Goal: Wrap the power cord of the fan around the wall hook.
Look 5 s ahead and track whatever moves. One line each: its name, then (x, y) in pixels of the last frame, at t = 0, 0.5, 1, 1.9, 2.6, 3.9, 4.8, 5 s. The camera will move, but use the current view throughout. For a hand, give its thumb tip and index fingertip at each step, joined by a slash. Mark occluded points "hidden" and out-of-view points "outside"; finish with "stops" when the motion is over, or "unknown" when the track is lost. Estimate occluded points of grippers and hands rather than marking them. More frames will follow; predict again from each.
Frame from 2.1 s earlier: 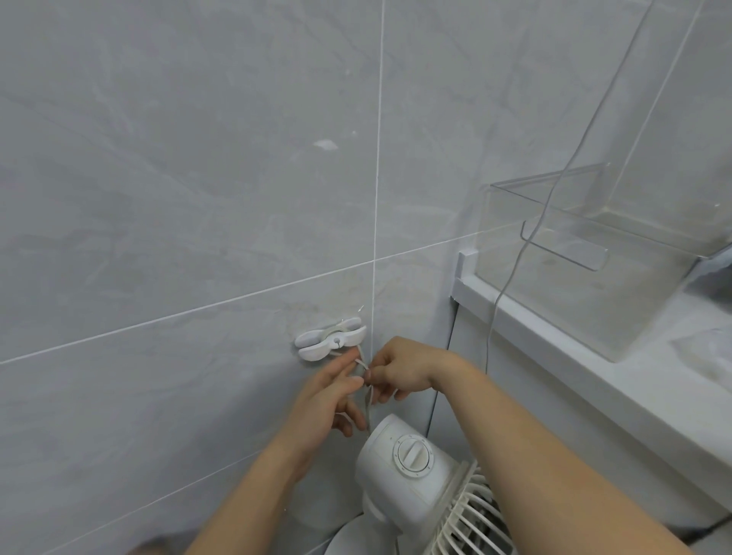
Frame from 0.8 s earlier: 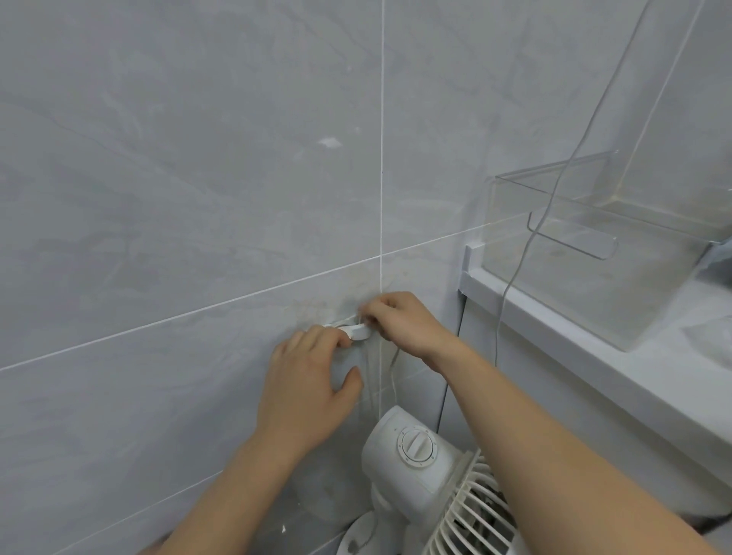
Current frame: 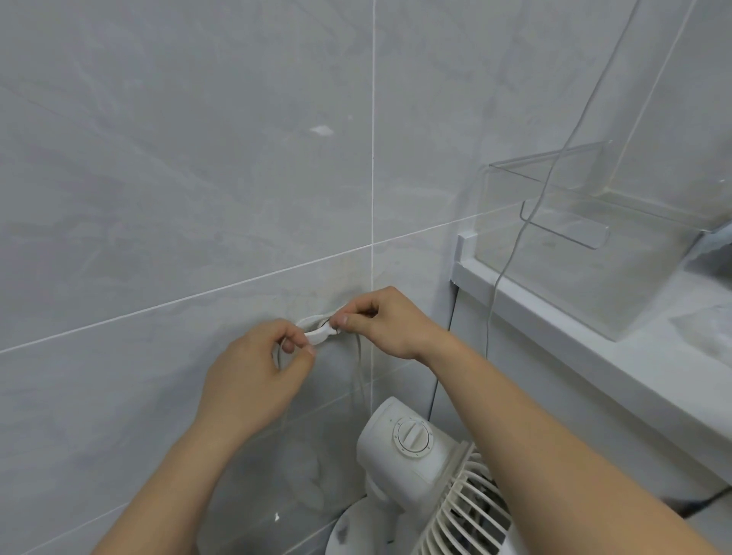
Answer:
white fan power cord with plug: (319, 319) (317, 324) (346, 358) (349, 338) (370, 319) (311, 314) (304, 328) (303, 328)
left hand: (310, 349)/(303, 346) (313, 371)/(307, 344) (332, 376)/(350, 347) (336, 366)/(349, 348) (332, 361)/(341, 346) (297, 361)/(307, 344) (289, 376)/(297, 337) (291, 375)/(299, 335)
right hand: (338, 318)/(334, 324) (341, 323)/(334, 324) (373, 355)/(363, 358) (356, 332)/(365, 354) (361, 299)/(371, 324) (359, 261)/(325, 293) (340, 345)/(323, 329) (326, 358)/(304, 330)

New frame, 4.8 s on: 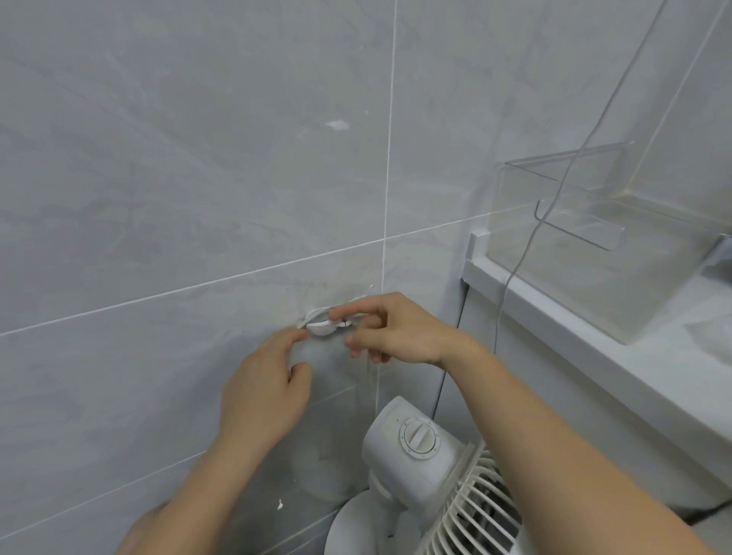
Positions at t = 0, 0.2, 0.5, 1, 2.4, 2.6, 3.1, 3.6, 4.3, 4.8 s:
white fan power cord with plug: (315, 319) (313, 319) (314, 322) (349, 339) (373, 299) (364, 307) (324, 317) (328, 314) (356, 344) (357, 330)
left hand: (298, 365)/(307, 328) (301, 365)/(310, 327) (304, 369)/(316, 329) (353, 375)/(357, 329) (347, 347)/(354, 330) (349, 346)/(354, 335) (320, 353)/(324, 343) (322, 368)/(316, 331) (362, 359)/(360, 330) (350, 353)/(348, 323)
right hand: (349, 337)/(333, 321) (335, 349)/(314, 321) (346, 345)/(320, 325) (384, 353)/(367, 348) (377, 291)/(376, 293) (366, 267)/(350, 296) (366, 254)/(335, 293) (375, 261)/(361, 299) (358, 353)/(358, 362) (365, 325)/(383, 340)

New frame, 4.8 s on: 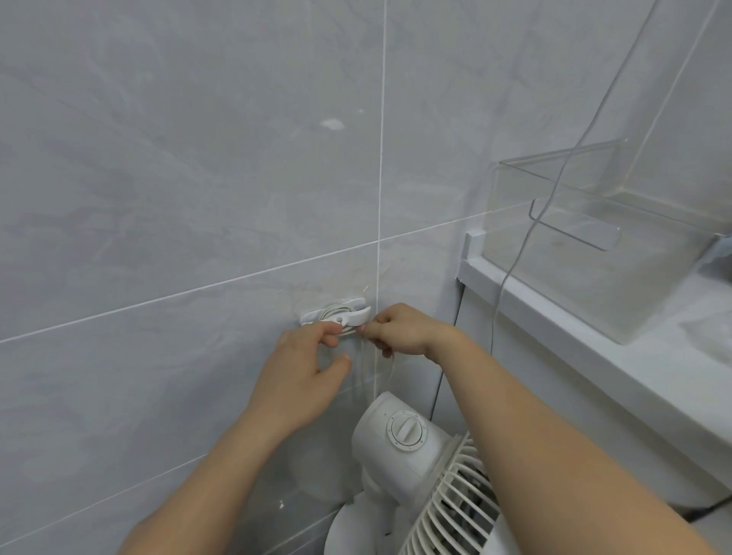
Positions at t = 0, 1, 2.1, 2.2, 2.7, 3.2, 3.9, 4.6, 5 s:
white fan power cord with plug: (352, 332) (351, 307) (324, 312) (327, 313) (342, 349) (353, 337) (347, 313) (344, 308) (328, 314)
left hand: (344, 356)/(343, 326) (350, 356)/(342, 336) (296, 359)/(300, 333) (303, 369)/(300, 337) (358, 366)/(357, 349) (351, 358)/(358, 339) (337, 351)/(348, 333) (362, 347)/(372, 324) (313, 364)/(317, 339)
right hand: (361, 327)/(379, 342) (357, 294)/(361, 290) (365, 260)/(343, 297) (364, 272)/(362, 306) (364, 360)/(357, 357) (359, 343)/(374, 363) (369, 304)/(376, 314) (366, 255)/(331, 292) (356, 253)/(322, 293)

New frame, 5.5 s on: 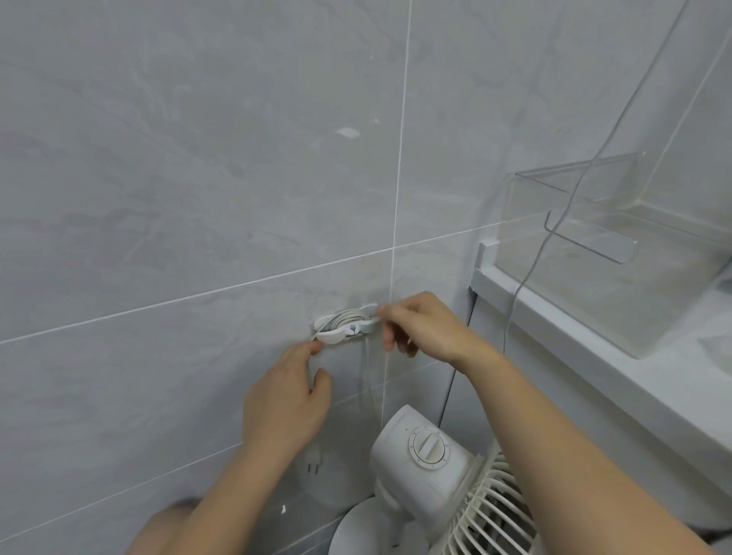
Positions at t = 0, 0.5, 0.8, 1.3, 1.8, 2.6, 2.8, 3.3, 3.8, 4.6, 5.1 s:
white fan power cord with plug: (343, 318) (356, 340) (356, 339) (353, 317) (351, 315) (346, 311) (328, 318) (332, 321) (338, 319) stops
left hand: (319, 366)/(320, 338) (368, 365)/(368, 342) (374, 372)/(379, 348) (367, 366)/(365, 344) (369, 364)/(367, 342) (346, 332)/(351, 318) (310, 330)/(316, 311) (310, 350)/(300, 348) (301, 350)/(292, 354) (324, 365)/(313, 372) (297, 378)/(286, 384)
right hand: (377, 308)/(386, 342) (376, 366)/(368, 371) (373, 344)/(388, 365) (386, 308)/(395, 329) (378, 295)/(377, 309) (376, 270)/(344, 299) (354, 305)/(341, 301) (340, 338)/(356, 323) (340, 337)/(359, 326) (347, 337)/(364, 323) (346, 337)/(365, 324)

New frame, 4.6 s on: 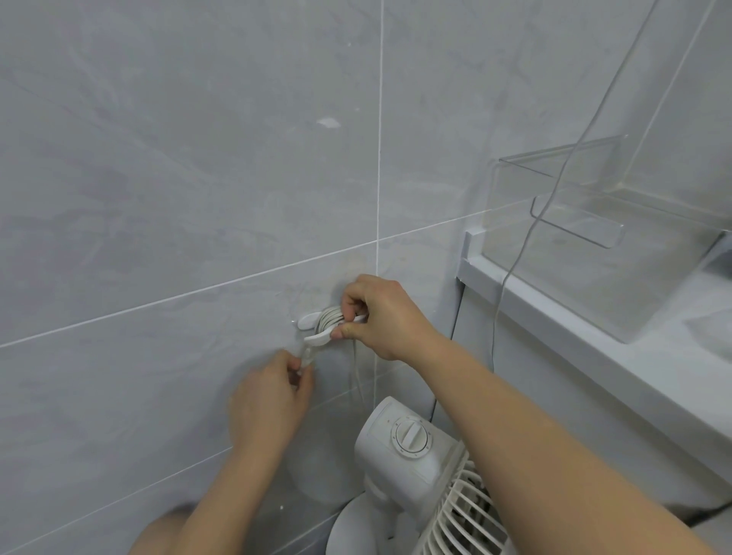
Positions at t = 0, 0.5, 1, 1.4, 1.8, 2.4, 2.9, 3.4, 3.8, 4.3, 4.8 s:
white fan power cord with plug: (328, 318) (328, 319) (333, 319) (334, 318) (342, 316) (353, 317) (347, 320) (344, 315) stops
left hand: (311, 364)/(300, 372) (283, 379)/(272, 386) (367, 351)/(373, 367) (363, 325)/(377, 319) (343, 336)/(339, 333) (345, 329)/(342, 311) (349, 325)/(347, 308) (340, 327)/(336, 315) (338, 335)/(331, 323) (343, 319)/(330, 312) (344, 321)/(323, 309)
right hand: (333, 334)/(350, 320) (333, 335)/(351, 320) (344, 333)/(352, 320) (356, 305)/(355, 300) (347, 316)/(360, 315) (357, 315)/(358, 298) (330, 341)/(335, 355) (339, 335)/(339, 362) (340, 337)/(351, 360) (333, 337)/(357, 355) (345, 320)/(362, 320)

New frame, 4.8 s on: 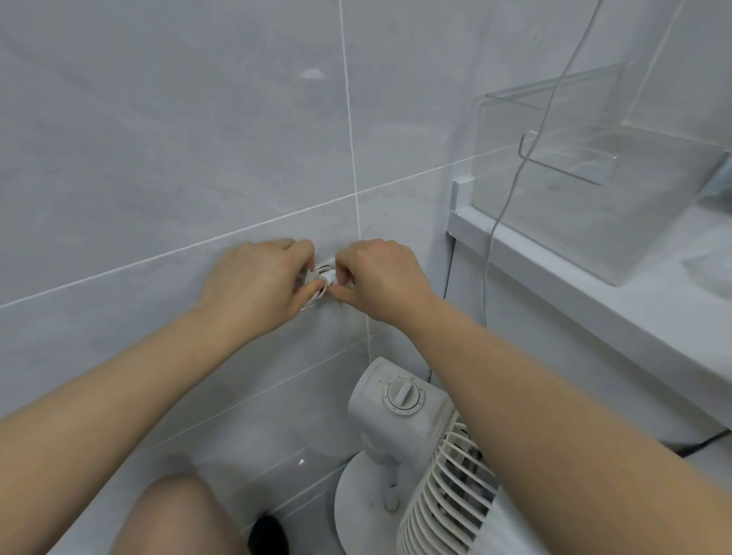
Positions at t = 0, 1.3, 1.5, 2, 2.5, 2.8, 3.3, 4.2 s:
white fan power cord with plug: (321, 276) (324, 283) (323, 277) (331, 283) (341, 279) (350, 287) (350, 276) (347, 272)
left hand: (324, 279)/(302, 268) (336, 268)/(311, 254) (328, 276)/(305, 266) (335, 306)/(327, 263) (334, 287)/(332, 257) (335, 282)/(343, 276) (337, 280)/(346, 270) (342, 275)/(334, 269)
right hand: (328, 278)/(346, 278) (331, 280)/(342, 275) (334, 288)/(339, 286) (331, 312)/(329, 300) (354, 291)/(356, 293) (355, 291)/(355, 289) (367, 290)/(352, 277) (359, 269)/(352, 264)

